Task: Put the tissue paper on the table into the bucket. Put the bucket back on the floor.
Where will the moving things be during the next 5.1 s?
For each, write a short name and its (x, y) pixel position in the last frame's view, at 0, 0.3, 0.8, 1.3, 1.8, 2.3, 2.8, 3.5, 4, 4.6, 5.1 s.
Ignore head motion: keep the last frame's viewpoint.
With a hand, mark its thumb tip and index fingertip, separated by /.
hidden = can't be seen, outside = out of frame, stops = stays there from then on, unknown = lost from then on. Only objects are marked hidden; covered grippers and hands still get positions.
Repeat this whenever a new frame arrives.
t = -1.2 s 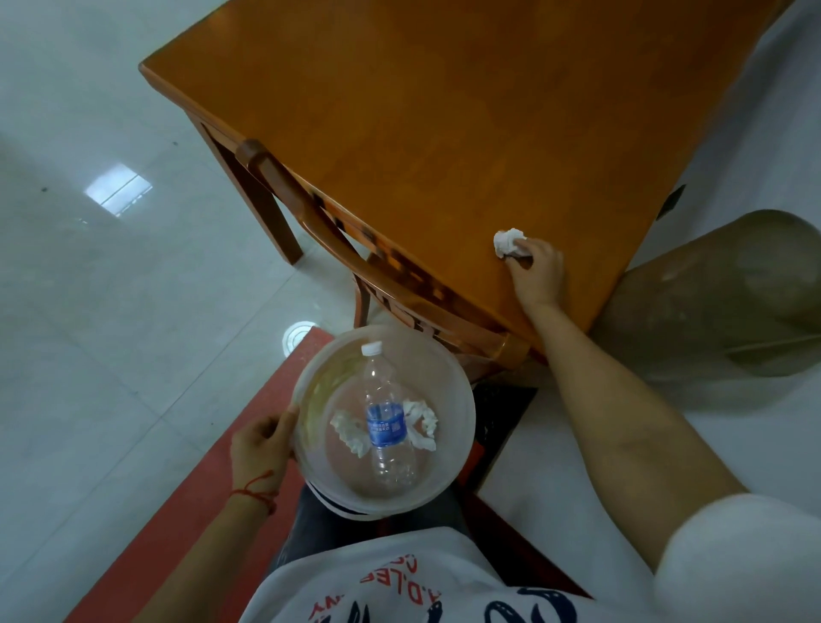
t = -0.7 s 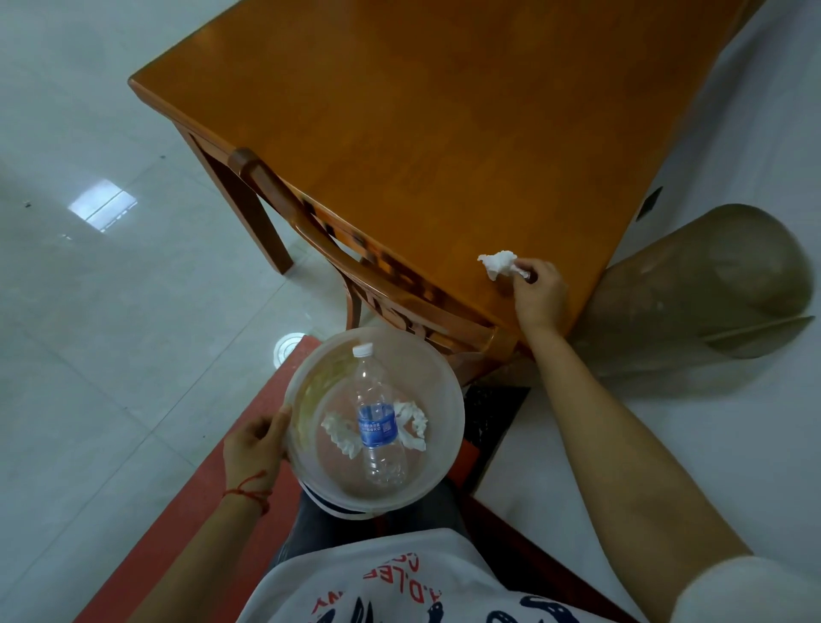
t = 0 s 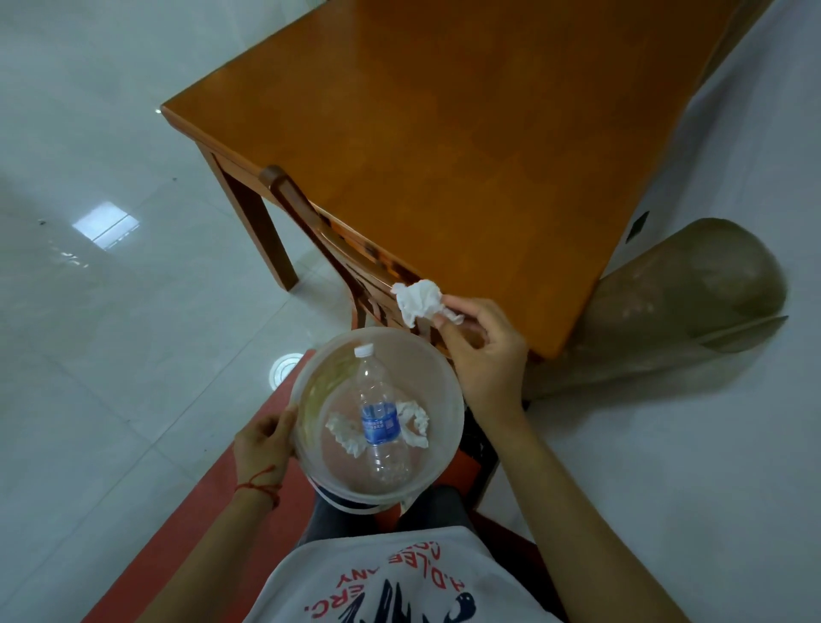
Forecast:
translucent plastic bucket: (376, 419) (366, 420) (323, 423) (197, 396) (71, 322) outside outside outside outside outside outside
crumpled white tissue: (419, 302) (362, 394) (326, 481) (188, 457) (64, 376) outside outside outside (38, 7) outside outside
left hand: (294, 402)/(303, 426) (280, 411)/(291, 438) (229, 433)/(243, 460) (98, 416)/(114, 431) outside outside outside outside outside outside outside
right hand: (437, 319)/(444, 297) (402, 355)/(414, 325) (388, 368)/(395, 346) (267, 339)/(273, 328) (145, 264)/(150, 257) (51, 161)/(52, 159) outside (33, 32)/(44, 35) outside outside outside

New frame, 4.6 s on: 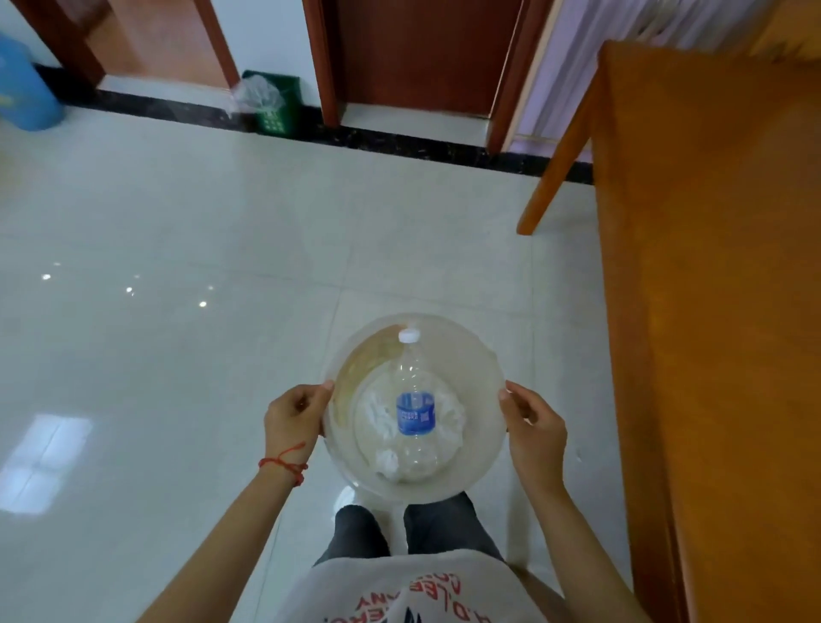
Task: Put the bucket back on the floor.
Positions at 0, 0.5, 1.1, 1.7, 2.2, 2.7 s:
translucent plastic bucket: (414, 407) (489, 235) (512, 123) (510, 118) (503, 173) (504, 211)
crumpled white tissue: (386, 462) (467, 268) (489, 139) (490, 124) (487, 180) (489, 218)
left hand: (328, 379)/(334, 399) (424, 207)/(426, 224) (466, 97)/(467, 107) (477, 97)/(474, 106) (476, 159)/(474, 164) (481, 200)/(477, 204)
right hand: (504, 391)/(504, 379) (560, 228)/(561, 224) (567, 127)/(568, 130) (553, 125)/(553, 128) (537, 179)/(537, 180) (532, 216)/(533, 218)

